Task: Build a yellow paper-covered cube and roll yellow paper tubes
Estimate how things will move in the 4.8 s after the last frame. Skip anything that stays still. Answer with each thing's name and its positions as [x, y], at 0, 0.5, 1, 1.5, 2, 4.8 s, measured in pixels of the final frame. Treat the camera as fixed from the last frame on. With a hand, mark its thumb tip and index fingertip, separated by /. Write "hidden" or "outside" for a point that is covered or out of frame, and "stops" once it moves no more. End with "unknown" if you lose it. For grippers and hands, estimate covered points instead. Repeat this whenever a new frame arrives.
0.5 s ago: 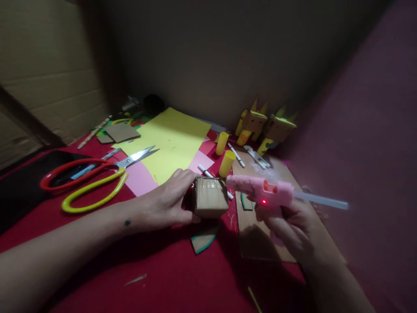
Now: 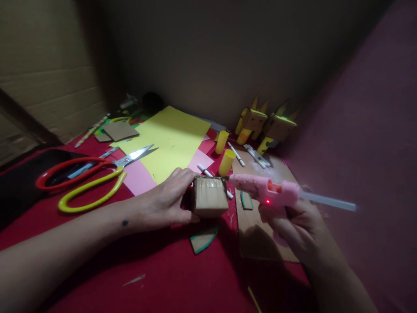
pink hot glue gun: [272, 192] [274, 194] [273, 194] [274, 205] hidden hidden
right hand: [260, 204]/[244, 186] [265, 207]/[249, 198] [261, 211]/[248, 196] [262, 224]/[246, 197] unknown

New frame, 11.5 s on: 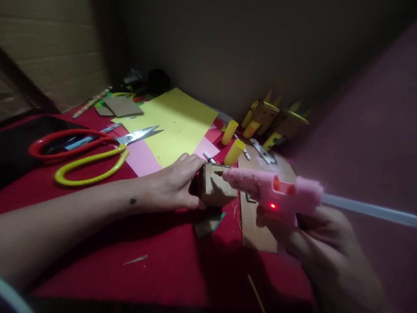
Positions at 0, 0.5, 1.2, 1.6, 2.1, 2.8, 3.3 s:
pink hot glue gun: [279, 193] [258, 175] [262, 175] [257, 177] [259, 179] [261, 181] [263, 183]
right hand: [260, 211]/[251, 210] [245, 196]/[240, 198] [247, 203]/[243, 201] [242, 204]/[237, 200] unknown

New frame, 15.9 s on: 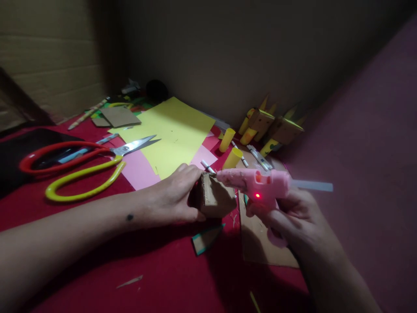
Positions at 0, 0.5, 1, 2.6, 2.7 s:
pink hot glue gun: [261, 186] [262, 188] [283, 188] [307, 216] [307, 216]
left hand: [208, 213]/[204, 190] [210, 212]/[207, 190] [210, 212]/[208, 188] [175, 168]/[172, 152] [174, 174]/[168, 147]
right hand: [247, 206]/[244, 207] [249, 205]/[242, 206] [266, 202]/[255, 193] [294, 210]/[281, 189] [282, 209]/[268, 181]

